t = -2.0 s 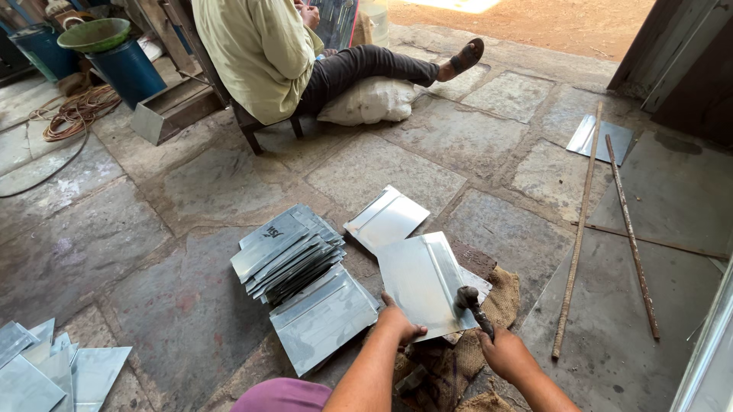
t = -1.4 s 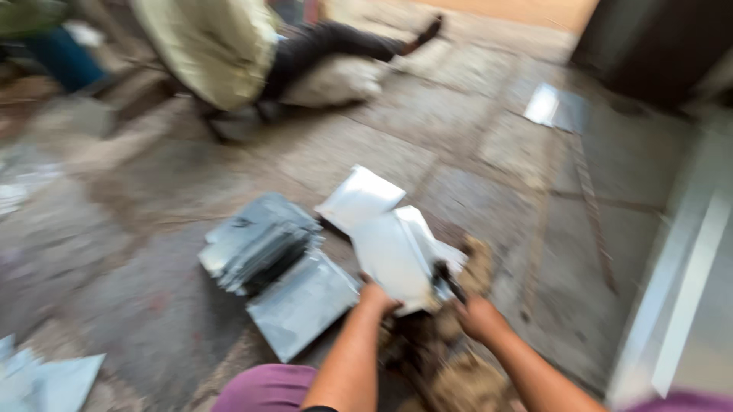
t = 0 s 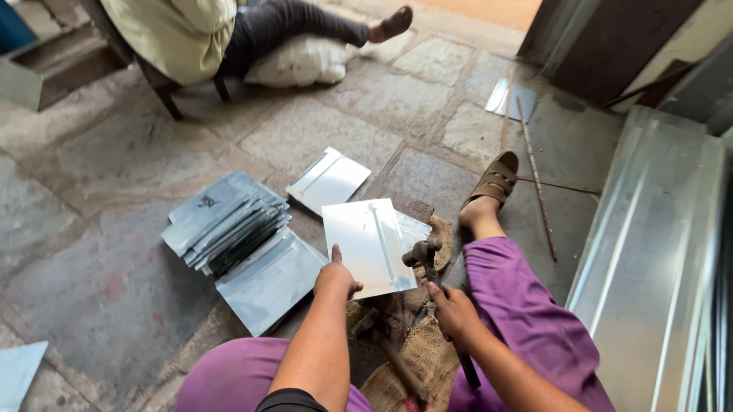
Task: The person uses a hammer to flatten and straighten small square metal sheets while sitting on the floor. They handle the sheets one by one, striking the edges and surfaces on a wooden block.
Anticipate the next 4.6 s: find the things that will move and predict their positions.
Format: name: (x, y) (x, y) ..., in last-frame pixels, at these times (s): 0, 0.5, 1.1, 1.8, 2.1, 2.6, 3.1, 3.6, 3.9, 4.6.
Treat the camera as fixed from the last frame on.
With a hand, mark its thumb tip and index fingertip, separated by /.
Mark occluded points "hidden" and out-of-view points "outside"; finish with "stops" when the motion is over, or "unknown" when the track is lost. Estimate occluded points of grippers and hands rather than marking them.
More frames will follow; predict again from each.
ball-peen hammer: (438, 291) (540, 217) (482, 232) (529, 247) (418, 267) (409, 273) (455, 256) (485, 229) (410, 259) (435, 224)
square metal sheet with seam: (369, 247) (368, 242) (366, 241) (367, 245) (366, 250) (367, 251) (369, 252) (369, 257) (368, 259) (372, 262)
left hand: (361, 289)/(329, 243) (357, 283)/(329, 244) (359, 279)/(330, 242) (360, 285)/(330, 245) (360, 289)/(331, 248) (362, 296)/(334, 254) (362, 300)/(337, 257) (361, 305)/(337, 259) (360, 306)/(337, 259) (362, 312)/(341, 265)
right hand: (432, 286)/(430, 299) (511, 250)/(491, 243) (460, 258)/(453, 262) (498, 266)/(489, 253) (424, 274)/(428, 286) (413, 284)/(416, 289) (453, 268)/(438, 270) (478, 250)/(458, 250) (417, 264)/(418, 276) (442, 243)/(432, 253)

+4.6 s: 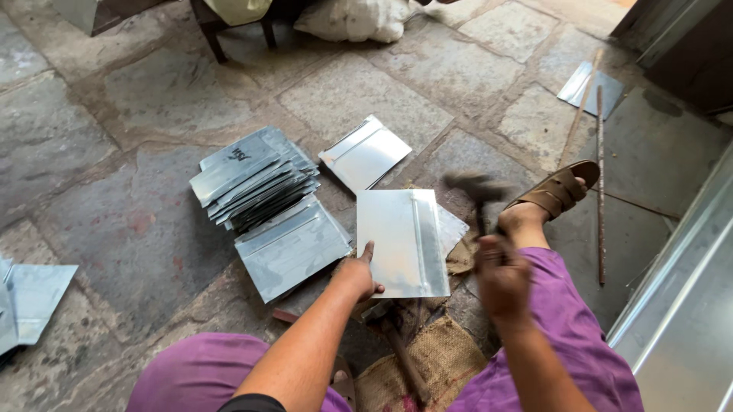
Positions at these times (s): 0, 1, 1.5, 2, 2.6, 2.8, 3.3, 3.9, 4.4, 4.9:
ball-peen hammer: (481, 217) (446, 241) (436, 242) (465, 228) (442, 227) (453, 205) (433, 222) (444, 210) (436, 214) (466, 206)
right hand: (485, 241)/(471, 248) (451, 251)/(450, 261) (449, 251)/(449, 253) (459, 245)/(458, 239) (447, 243)/(447, 238) (455, 229)/(454, 236) (437, 242)/(442, 238) (446, 230)/(449, 230) (440, 231)/(444, 223) (464, 220)/(464, 220)

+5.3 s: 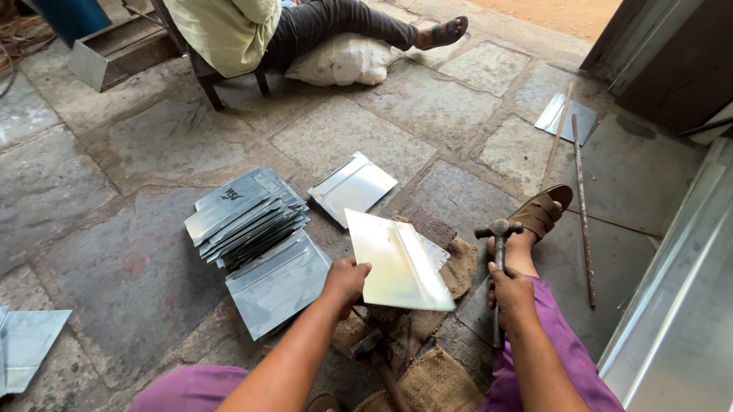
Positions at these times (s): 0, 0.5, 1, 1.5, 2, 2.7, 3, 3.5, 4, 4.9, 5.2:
ball-peen hammer: (499, 263) (527, 263) (495, 256) (529, 298) (517, 267) (469, 299) (456, 271) (437, 281) (426, 298) (477, 234) (418, 291)
square metal sheet with seam: (395, 263) (397, 267) (387, 268) (379, 258) (379, 255) (380, 255) (380, 256) stops
left hand: (369, 264)/(364, 256) (345, 240)/(349, 243) (370, 274)/(348, 267) (373, 283)/(328, 257) (372, 280)/(331, 256) (374, 279)/(332, 257) (373, 279)/(331, 257) (374, 281)/(332, 258) (374, 281)/(333, 259) stops
right hand: (490, 264)/(489, 270) (528, 260)/(519, 269) (490, 273)/(486, 279) (471, 309)/(478, 286) (491, 295)/(493, 277) (445, 311)/(446, 297) (453, 298)/(457, 277) (440, 311)/(442, 294) (438, 307)/(436, 292) (474, 271)/(477, 261) (435, 298)/(437, 283)

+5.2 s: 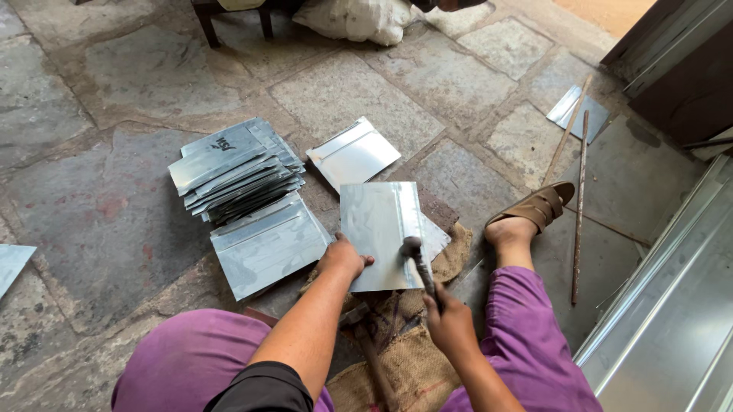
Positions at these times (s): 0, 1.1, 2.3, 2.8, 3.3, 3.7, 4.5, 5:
ball-peen hammer: (424, 272) (547, 283) (609, 284) (568, 195) (462, 221) (443, 254) (451, 223) (425, 252)
square metal sheet with seam: (384, 236) (388, 242) (386, 248) (388, 250) (385, 252) (386, 253) stops
left hand: (374, 260)/(336, 231) (375, 267)/(336, 235) (372, 274)/(336, 240) (371, 275)/(336, 243) (370, 277)/(333, 243) (371, 279)/(334, 245) stops
right hand: (440, 281)/(444, 266) (465, 281)/(477, 261) (501, 275)/(512, 253) (526, 249)/(529, 230) (465, 259)/(466, 245) (439, 281)/(442, 262) (452, 257)/(458, 238) (432, 274)/(439, 253)

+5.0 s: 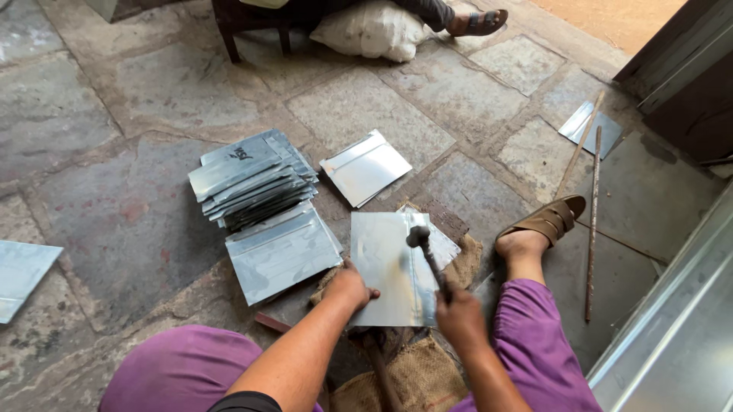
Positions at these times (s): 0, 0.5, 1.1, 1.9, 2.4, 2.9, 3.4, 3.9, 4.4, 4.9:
ball-peen hammer: (432, 263) (481, 252) (483, 247) (443, 241) (430, 247) (489, 251) (553, 240) (555, 255) (452, 258) (446, 276)
square metal sheet with seam: (394, 269) (395, 269) (395, 273) (394, 272) (393, 272) (397, 252) (386, 250) (381, 255) (381, 258) (352, 224)
left hand: (380, 294)/(341, 256) (378, 295)/(342, 259) (380, 299)/(342, 261) (379, 298)/(340, 259) (378, 299)/(340, 260) (375, 243)/(375, 251) (350, 258)/(356, 256) (350, 274)/(376, 260) (354, 279)/(376, 264) (313, 236)/(313, 226)
right hand: (439, 285)/(446, 264) (465, 277)/(475, 259) (465, 265)/(479, 246) (447, 269)/(454, 249) (442, 268)/(444, 255) (482, 270)/(490, 260) (530, 259)/(536, 248) (522, 278)/(530, 266) (454, 289)/(464, 268) (443, 294)/(440, 295)

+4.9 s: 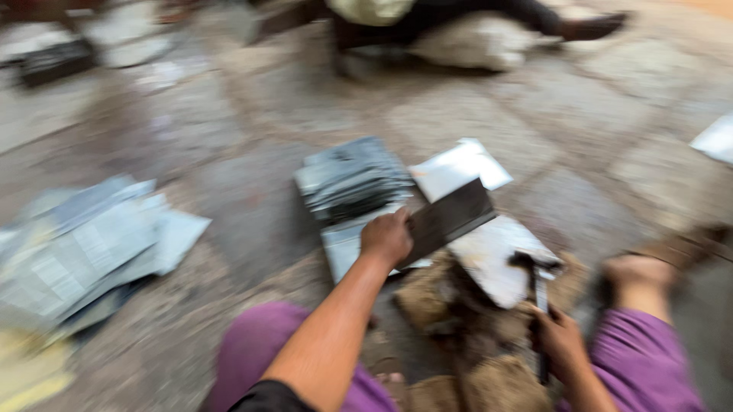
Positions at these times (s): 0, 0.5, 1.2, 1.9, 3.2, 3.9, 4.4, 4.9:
ball-peen hammer: (539, 292) (521, 272) (531, 292) (534, 289) hidden (528, 276) (582, 256) (583, 311)
square metal sheet with seam: (444, 222) (85, 183) (117, 225) (117, 225) hidden hidden hidden hidden
square metal sheet with seam: (347, 245) (347, 245) (347, 245) (379, 216) (584, 290) (486, 241) (486, 212) (469, 202)
left hand: (405, 228)/(406, 219) (220, 190)/(205, 205) (363, 225)/(355, 239) (353, 257)/(346, 267) (443, 200)/(476, 235) (430, 248)/(408, 254) (442, 237)/(415, 239) (442, 233)/(411, 230)
right hand: (534, 309)/(530, 310) (494, 288)/(516, 275) (521, 317)/(553, 300) (526, 299)/(564, 283) (584, 284)/(558, 281) (534, 296)/(532, 299) (563, 313)/(561, 313) (553, 325)/(557, 320)

